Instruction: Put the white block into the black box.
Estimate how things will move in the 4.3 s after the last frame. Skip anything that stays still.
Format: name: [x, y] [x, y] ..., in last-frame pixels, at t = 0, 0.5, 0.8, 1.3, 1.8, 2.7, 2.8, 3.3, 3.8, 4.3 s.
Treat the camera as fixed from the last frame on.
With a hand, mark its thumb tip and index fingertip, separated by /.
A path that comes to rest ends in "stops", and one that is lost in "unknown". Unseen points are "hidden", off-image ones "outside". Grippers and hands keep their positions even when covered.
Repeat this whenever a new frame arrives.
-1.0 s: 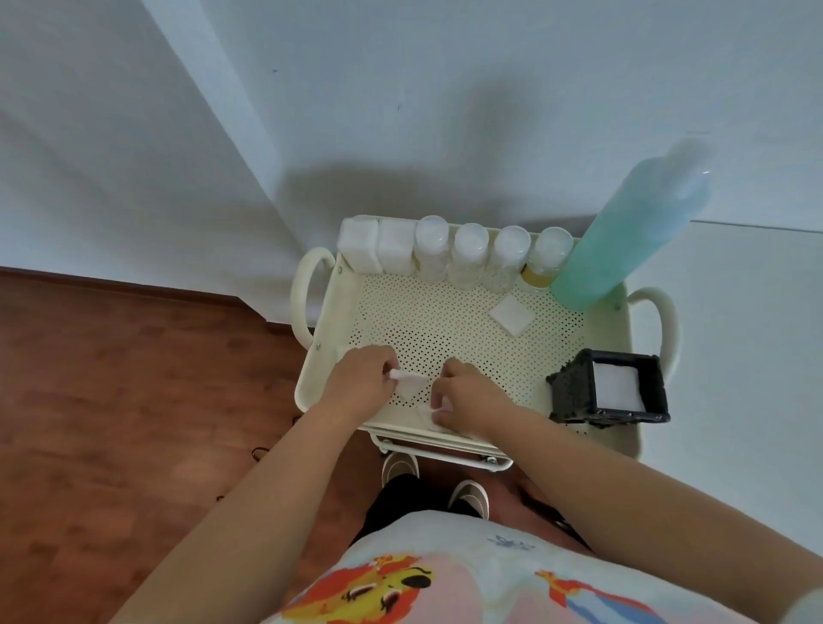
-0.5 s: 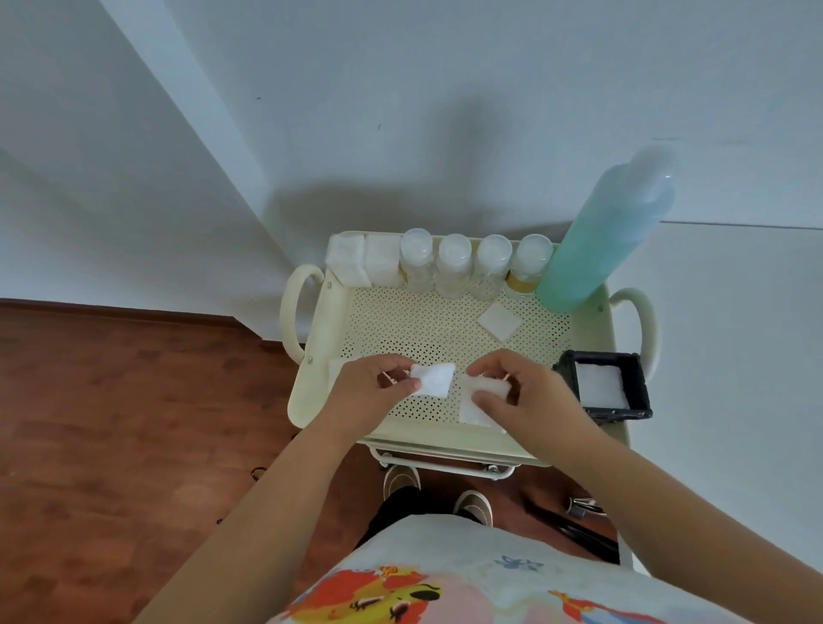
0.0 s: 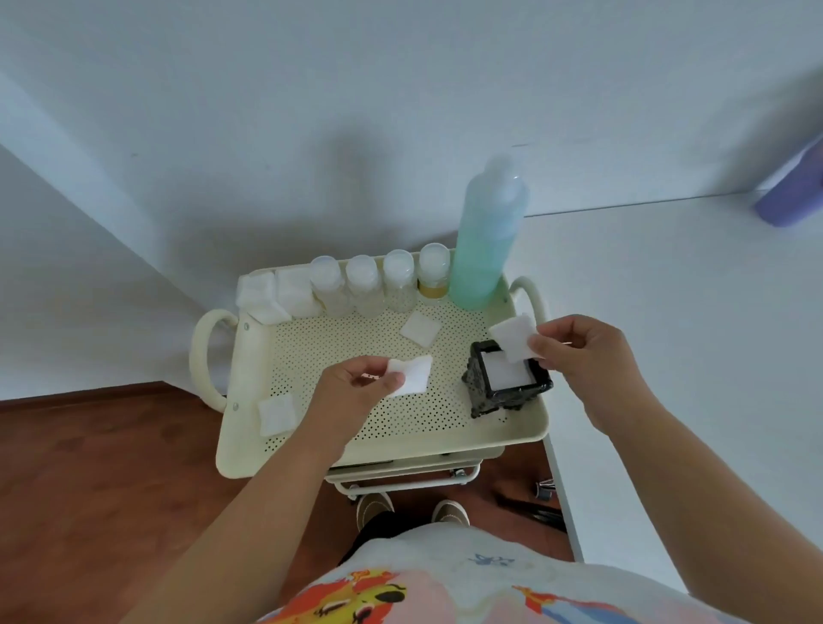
white square pad: [410, 374] [454, 365] [466, 364] [478, 354] [506, 364] [514, 364] stops
white square pad: [513, 337] [509, 357] [511, 367] [514, 370] hidden hidden hidden hidden hidden hidden
white square pad: [420, 329] [420, 329] [420, 329] [420, 329] [420, 329] [420, 329] [420, 329] [415, 331] [390, 381] [390, 399]
white square pad: [276, 414] [276, 414] [276, 414] [276, 414] [276, 414] [294, 412] [295, 412] [305, 411] [316, 413] [319, 417]
left hand: [402, 376]/[402, 364] [435, 358]/[443, 353] [447, 362]/[446, 356] [459, 355]/[458, 350] [493, 348]/[488, 350] [308, 391]/[307, 381] [289, 398]/[291, 385] [289, 417]/[299, 390] [314, 401]/[309, 390] [312, 413]/[307, 402]
right hand: [530, 340]/[535, 340] [526, 344]/[528, 355] [522, 354]/[525, 365] [521, 353]/[526, 364] [556, 338]/[542, 333] [436, 304]/[440, 311] [427, 320]/[426, 324] [404, 375]/[402, 334] [396, 381]/[397, 354] [390, 396]/[388, 393]

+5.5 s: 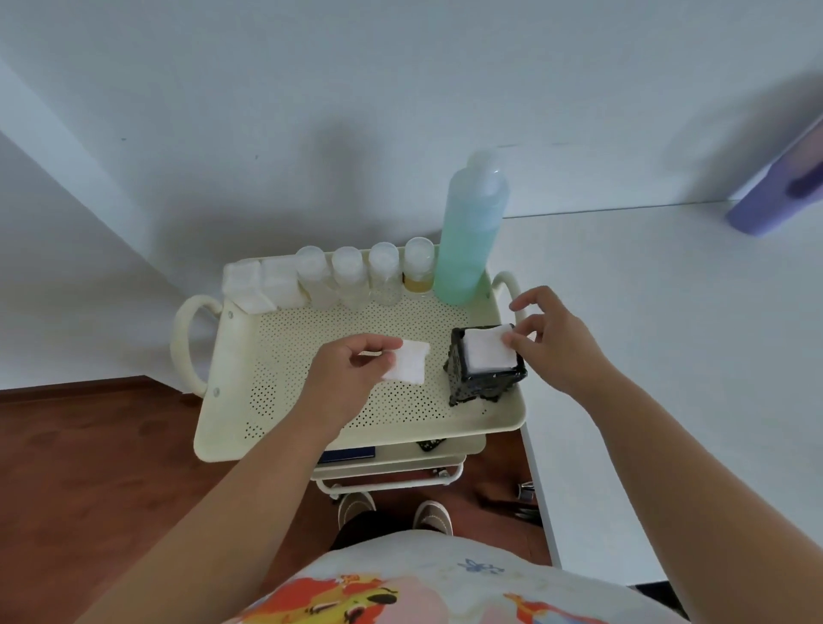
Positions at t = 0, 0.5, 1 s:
white square pad: [406, 362] [490, 345] [502, 351]
left hand: [391, 356]/[401, 343] [466, 345]/[471, 325] [479, 343]/[480, 334]
right hand: [508, 335]/[514, 313] [517, 327]/[505, 320] [501, 344]/[508, 334]

